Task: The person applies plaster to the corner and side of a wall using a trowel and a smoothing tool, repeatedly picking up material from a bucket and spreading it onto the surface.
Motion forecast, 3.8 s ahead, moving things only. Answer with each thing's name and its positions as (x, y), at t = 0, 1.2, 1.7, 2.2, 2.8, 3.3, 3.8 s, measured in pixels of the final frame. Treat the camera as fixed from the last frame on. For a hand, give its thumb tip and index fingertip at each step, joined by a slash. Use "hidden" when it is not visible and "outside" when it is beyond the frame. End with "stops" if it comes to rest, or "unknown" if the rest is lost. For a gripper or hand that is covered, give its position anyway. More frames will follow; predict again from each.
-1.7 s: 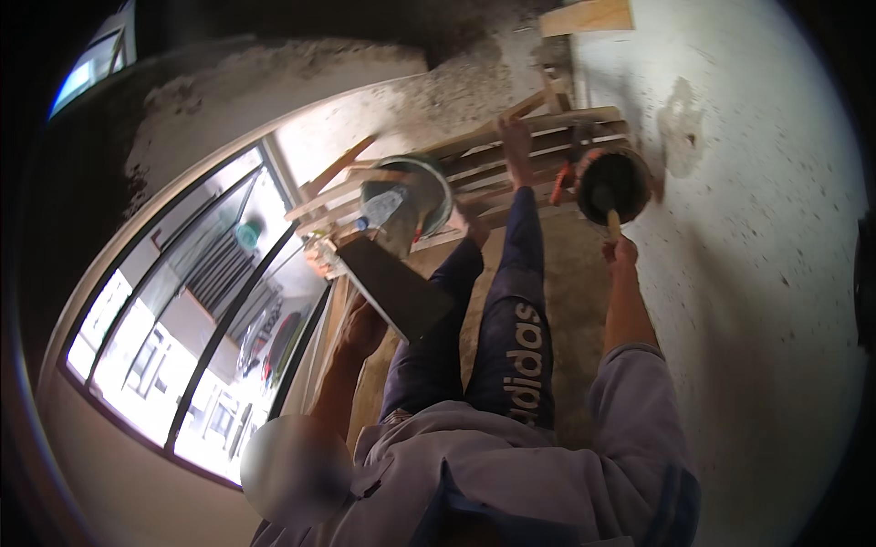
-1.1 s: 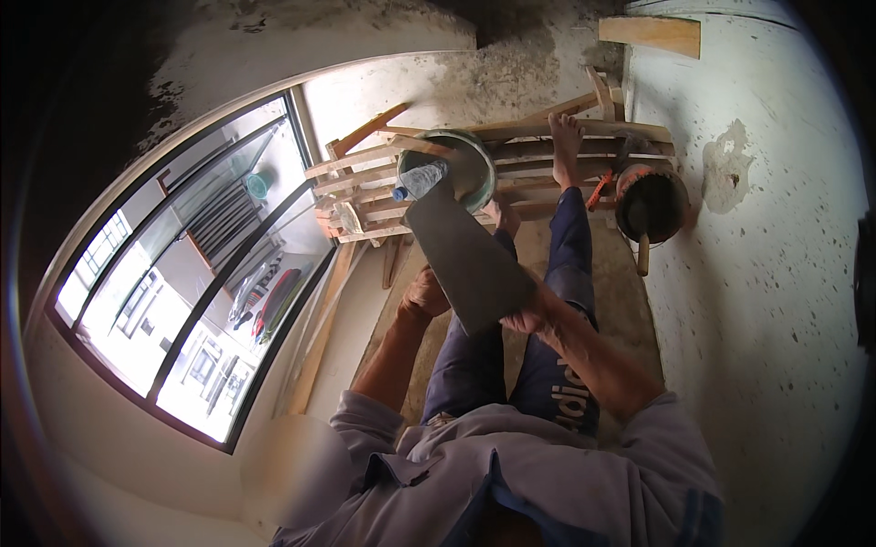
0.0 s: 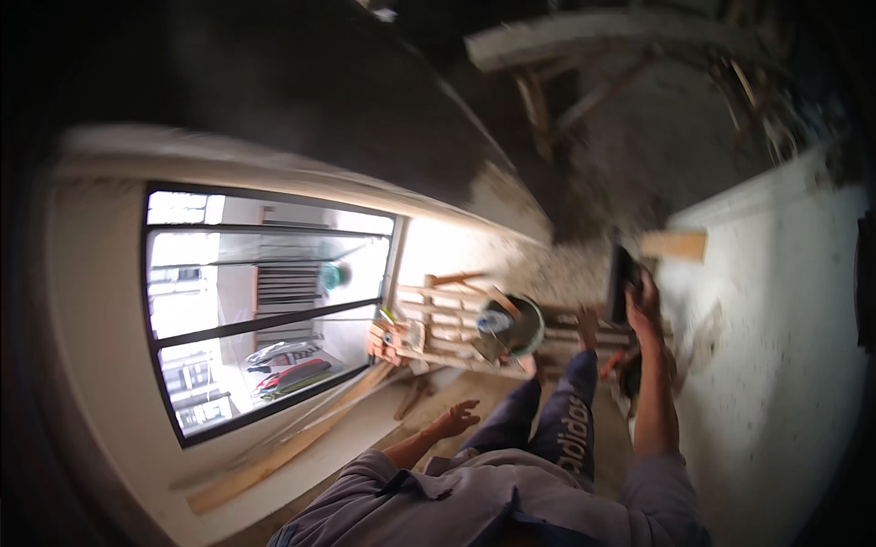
dark rectangular plastering float: (623, 284) (399, 185) (201, 116) (127, 123) (253, 131) (487, 306) (443, 342)
left hand: (478, 420)/(477, 402) (465, 423)/(462, 409) (455, 404)/(452, 391) (441, 401)/(438, 390) (435, 405)/(432, 393) (433, 349)/(445, 328) (402, 365)/(422, 329)
right hand: (622, 285)/(642, 264) (434, 197)/(411, 149) (233, 126)/(199, 44) (153, 108)/(93, 70) (286, 138)/(255, 58) (503, 304)/(491, 294) (473, 347)/(450, 349)

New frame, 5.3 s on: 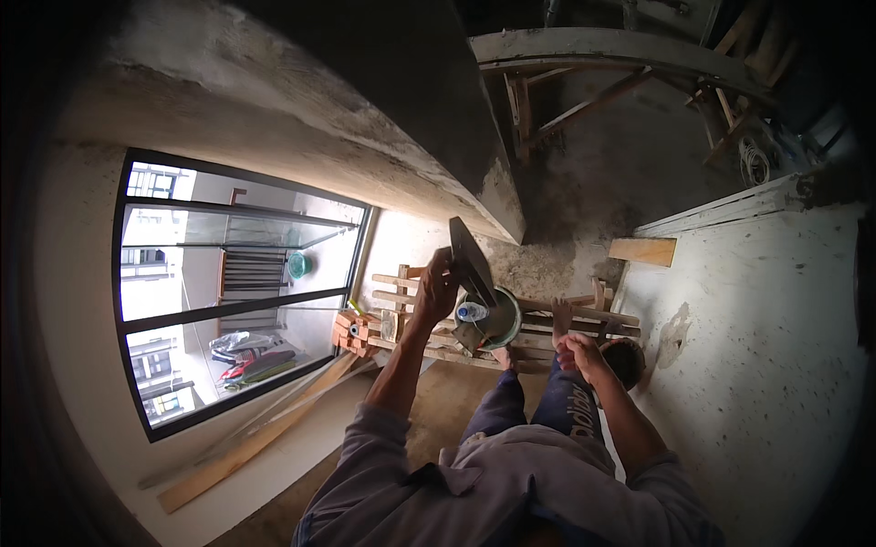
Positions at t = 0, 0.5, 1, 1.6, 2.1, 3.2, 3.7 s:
dark rectangular plastering float: (472, 263) (493, 274) (479, 195) (506, 232) (477, 154) (461, 184) (507, 250)
left hand: (459, 271)/(454, 256) (471, 269)/(491, 245) (481, 418)/(483, 404) (474, 404)/(475, 393) (477, 403)/(477, 389) (457, 402)/(457, 392) (442, 398)/(441, 390)
right hand: (565, 337)/(560, 344) (515, 290)/(511, 249) (491, 212)/(508, 186) (513, 250)/(532, 227) (462, 204)/(445, 173) (472, 203)/(495, 158) (520, 243)/(532, 212)

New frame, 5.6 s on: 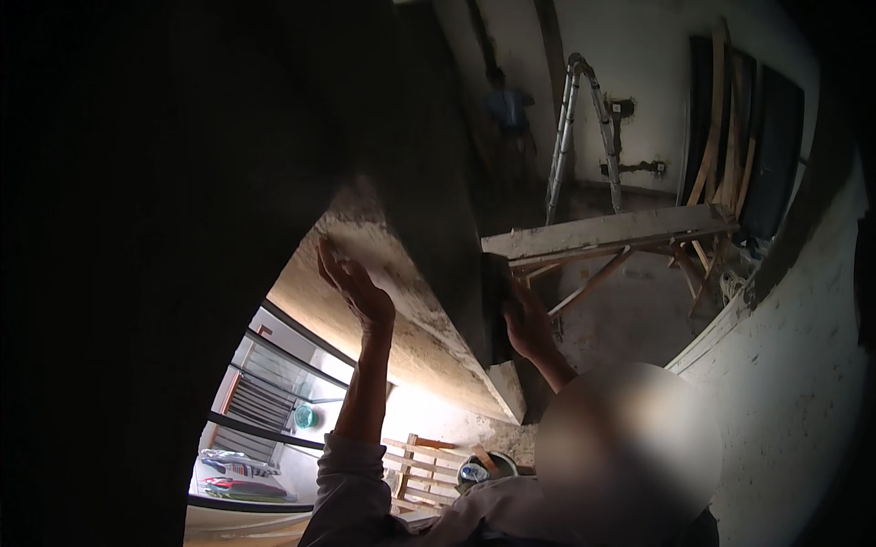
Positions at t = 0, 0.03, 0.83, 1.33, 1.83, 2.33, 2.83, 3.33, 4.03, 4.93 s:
dark rectangular plastering float: (495, 306) (497, 293) (456, 161) (449, 141) (392, 51) outside outside hidden outside (404, 85)
left hand: (356, 264)/(327, 244) (358, 262)/(324, 244) (417, 263)/(370, 252) (417, 277)/(379, 257) (388, 270)/(348, 242) unknown
right hand: (501, 292)/(503, 259) (506, 284)/(509, 250) (460, 172)/(455, 139) (454, 138)/(444, 104) (405, 41)/(395, 5) outside unknown

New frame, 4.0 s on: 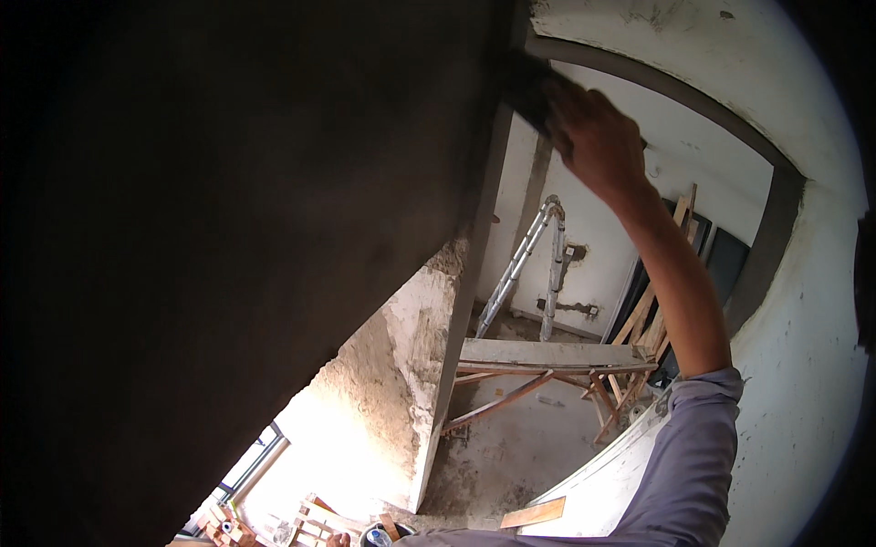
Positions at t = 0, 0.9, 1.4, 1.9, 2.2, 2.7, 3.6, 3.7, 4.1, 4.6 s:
dark rectangular plastering float: (541, 96) (535, 206) (536, 166) (490, 313) (491, 222) (497, 172) (535, 89) (537, 77) (534, 54) (505, 107)
left hand: (347, 518)/(345, 521) (346, 537)/(347, 546) (374, 436)/(361, 415) (398, 292)/(371, 265) unknown
right hand: (555, 126)/(552, 90) (532, 232)/(519, 201) (549, 159)/(560, 132) (500, 304)/(504, 280) (494, 222)/(502, 194) (509, 161)/(518, 136) (541, 86)/(548, 66) (538, 79)/(544, 59) (538, 51)/(548, 28) (526, 83)/(531, 61)

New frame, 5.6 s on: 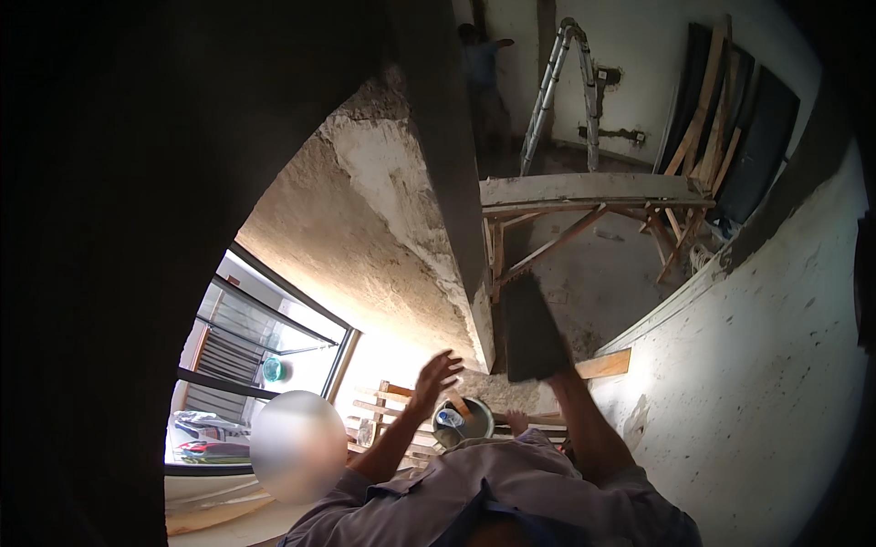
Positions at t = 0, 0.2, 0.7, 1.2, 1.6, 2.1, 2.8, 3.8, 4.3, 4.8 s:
dark rectangular plastering float: (531, 328) (484, 394) (433, 428) (463, 443) (484, 436) (523, 420) (523, 384) (526, 377) (535, 388) (546, 401)
pointed trowel with wooden handle: hidden hidden (579, 474) (579, 474) (580, 471) (598, 450) (591, 379) (586, 378) (581, 392) (596, 436)
left hand: (445, 356)/(452, 349) (450, 397)/(473, 388) (430, 443)/(433, 431) (471, 458)/(476, 450) (480, 433)/(484, 433) (522, 411)/(520, 406) (523, 406)/(530, 396) (528, 396)/(530, 383) (540, 410)/(544, 395) (539, 406)/(544, 406)
right hand: (536, 327)/(526, 319) (491, 389)/(483, 385) (448, 443)/(440, 445) (568, 505)/(570, 509) (565, 489)/(570, 493) (575, 499)/(585, 498) (568, 436)/(583, 422) (603, 430)/(580, 434) (561, 444)/(576, 434) (571, 483)/(583, 475)

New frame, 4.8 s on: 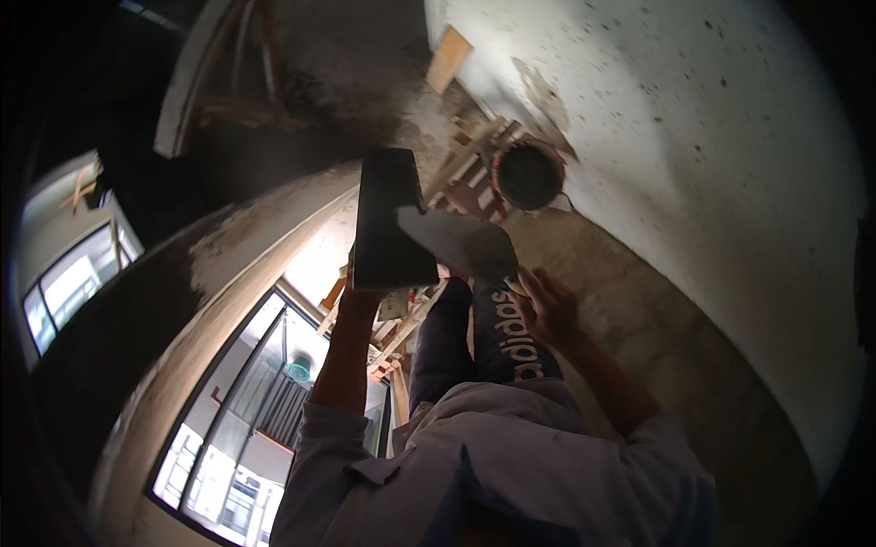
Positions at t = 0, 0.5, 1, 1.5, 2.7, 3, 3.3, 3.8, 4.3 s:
dark rectangular plastering float: (390, 222) (416, 272) (423, 330) (422, 318) (410, 317) (412, 315) (414, 308) (411, 310) (397, 305)
pointed trowel with wooden handle: (472, 249) (550, 171) (545, 175) (537, 188) (540, 189) (529, 182) (521, 186) (512, 187) (527, 189)
left hand: (387, 241)/(398, 225) (405, 271)/(415, 267) (423, 341)/(413, 322) (421, 333)/(416, 306) (397, 314)/(401, 308) (400, 309)/(405, 304) (407, 303)/(412, 300) (407, 309)/(405, 299) (391, 311)/(386, 292)
right hand: (520, 291)/(525, 265) (546, 203)/(554, 199) (544, 206)/(550, 199) (541, 214)/(546, 207) (557, 223)/(562, 213) (545, 218)/(547, 208) (535, 217)/(538, 206) (506, 221)/(515, 213) (513, 225)/(520, 217)

